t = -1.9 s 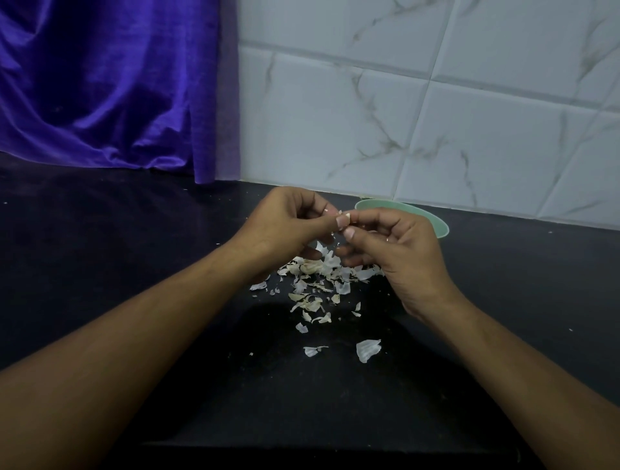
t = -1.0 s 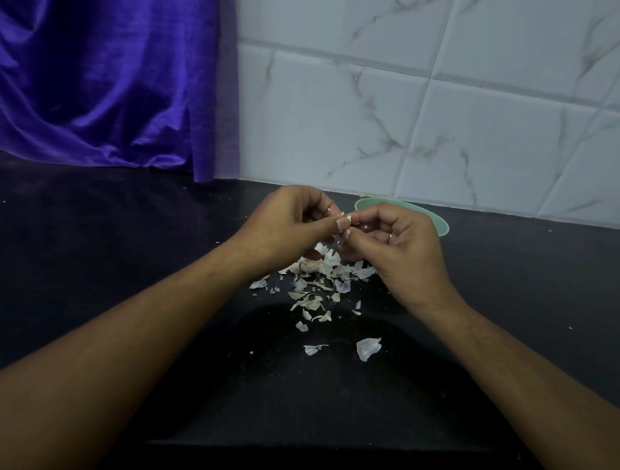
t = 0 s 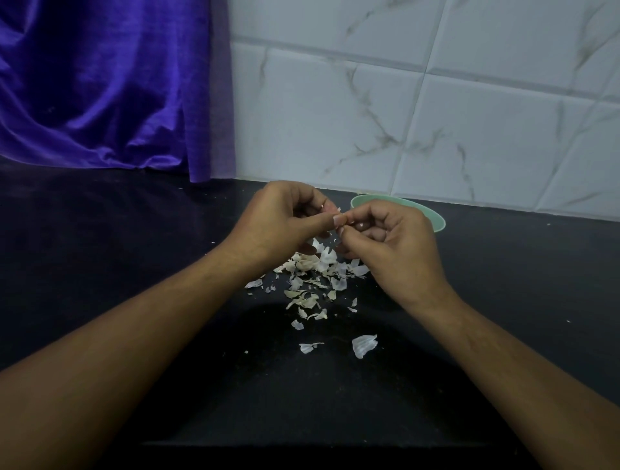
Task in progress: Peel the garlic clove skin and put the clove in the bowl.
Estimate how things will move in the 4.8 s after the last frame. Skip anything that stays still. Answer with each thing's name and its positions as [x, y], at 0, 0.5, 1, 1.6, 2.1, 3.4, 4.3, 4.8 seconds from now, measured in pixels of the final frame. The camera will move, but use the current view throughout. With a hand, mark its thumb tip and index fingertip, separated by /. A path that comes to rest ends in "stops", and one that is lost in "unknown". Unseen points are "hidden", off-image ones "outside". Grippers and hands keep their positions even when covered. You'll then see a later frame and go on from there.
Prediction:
left hand: [338, 218]/[332, 220] [341, 220]/[337, 224] [341, 216]/[336, 214] [339, 217]/[337, 214] [339, 210]/[339, 212] [338, 211]/[336, 220] [330, 221]/[321, 214] [331, 214]/[332, 220]
right hand: [341, 227]/[338, 221] [343, 231]/[339, 225] [342, 226]/[339, 221] [340, 228]/[338, 227] [339, 224]/[337, 225] [345, 219]/[345, 210] [349, 218]/[350, 212] [346, 226]/[349, 218]

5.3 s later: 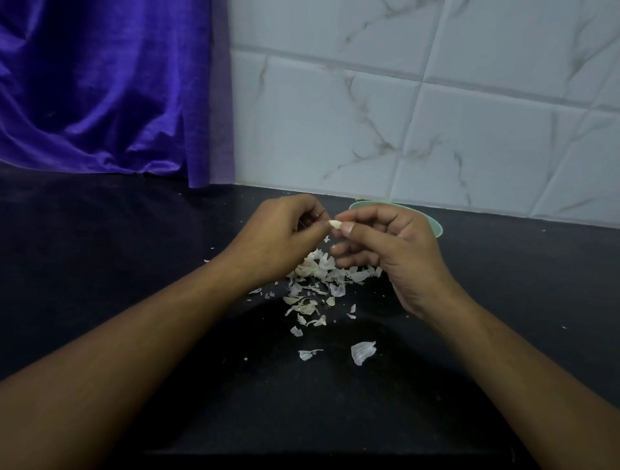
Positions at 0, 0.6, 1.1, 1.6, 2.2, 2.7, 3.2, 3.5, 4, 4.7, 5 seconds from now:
garlic clove with papery skin: hidden hidden [304, 269] [313, 267] [328, 241] [328, 244] [321, 235] [324, 237] [329, 234] [339, 240] [333, 239]
left hand: [329, 222]/[327, 230] [322, 234]/[320, 239] [317, 231]/[289, 242] [309, 265]/[304, 257] [325, 247]/[323, 241] [320, 247]/[321, 243] [316, 236]/[315, 233] [325, 238]/[317, 239] [329, 236]/[326, 234] [343, 237]/[326, 244] [329, 228]/[325, 241]
right hand: [345, 228]/[341, 222] [413, 198]/[407, 191] [324, 242]/[323, 254] [317, 272]/[320, 264] [325, 251]/[329, 247] [331, 253]/[330, 248] [331, 263]/[332, 249] [332, 256]/[332, 244] [332, 241]/[335, 234] [330, 255]/[337, 241] [332, 244]/[340, 238]

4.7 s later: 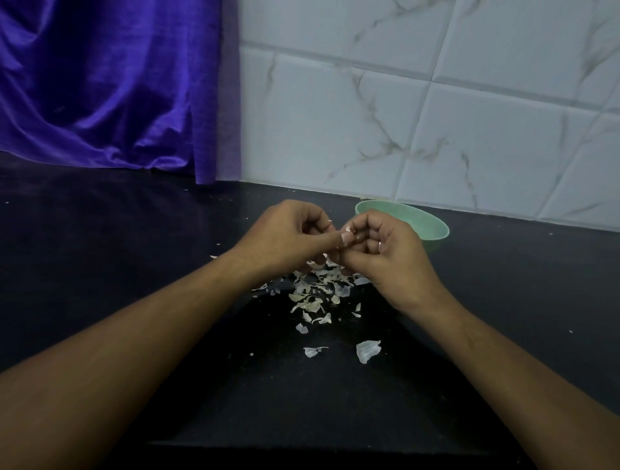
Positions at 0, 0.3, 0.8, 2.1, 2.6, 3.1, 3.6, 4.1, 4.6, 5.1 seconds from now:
garlic clove with papery skin: [346, 238] [339, 238] [336, 240] [339, 235] [340, 229] [341, 232] [337, 244] [332, 236] [335, 246] [343, 239]
left hand: [350, 235]/[333, 242] [336, 226]/[331, 239] [337, 240]/[330, 250] [338, 234]/[323, 252] [345, 233]/[336, 235] [340, 235]/[336, 227] [337, 247]/[336, 243] [335, 242]/[327, 237] [335, 248]/[330, 249] [336, 241]/[337, 240]
right hand: [336, 254]/[343, 239] [339, 243]/[346, 236] [341, 242]/[336, 238] [343, 238]/[336, 238] [345, 236]/[342, 227] [345, 237]/[344, 236] [344, 249]/[337, 252] [342, 239]/[336, 240] [343, 250]/[337, 251] [349, 244]/[345, 247]

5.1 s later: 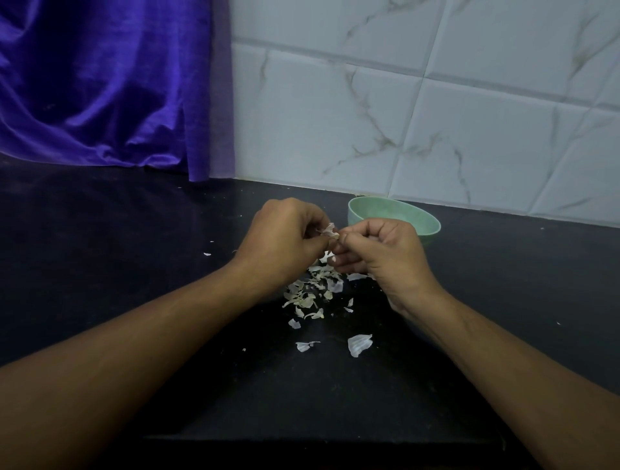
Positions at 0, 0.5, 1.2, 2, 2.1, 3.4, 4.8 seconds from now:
garlic clove with papery skin: [335, 235] [341, 207] [336, 217] [341, 222] [337, 226] stops
left hand: [328, 237]/[330, 236] [334, 214]/[339, 208] [328, 223]/[328, 222] [338, 208]/[327, 224] [337, 217]/[330, 227] [328, 230]/[322, 233] [326, 220]/[325, 234]
right hand: [341, 240]/[337, 243] [342, 222]/[339, 227] [335, 226]/[331, 217] [337, 228]/[340, 220] [332, 232]/[337, 225] [334, 236]/[329, 227] [342, 231]/[333, 222]

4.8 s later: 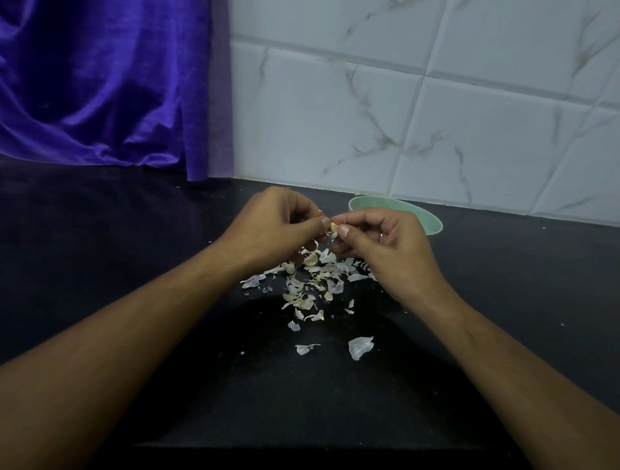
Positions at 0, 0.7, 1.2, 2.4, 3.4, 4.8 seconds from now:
garlic clove with papery skin: [334, 229] [330, 229] [341, 224] [337, 230] [339, 220] [341, 215]
left hand: [326, 220]/[325, 234] [325, 226]/[321, 238] [334, 208]/[326, 232] [331, 228]/[328, 234] [320, 221]/[324, 222] [316, 216]/[326, 219]

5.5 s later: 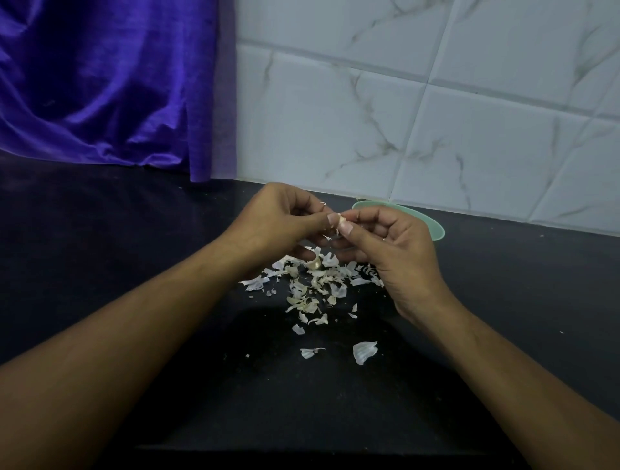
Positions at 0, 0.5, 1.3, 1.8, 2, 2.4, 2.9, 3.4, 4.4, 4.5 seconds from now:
left hand: [336, 220]/[331, 225] [335, 225]/[331, 232] [317, 223]/[312, 230] [324, 231]/[334, 216] [338, 235]/[337, 226] [331, 227]/[333, 231] [320, 221]/[322, 224] [334, 225]/[329, 230] [330, 220]/[328, 231] [328, 216]/[322, 229]

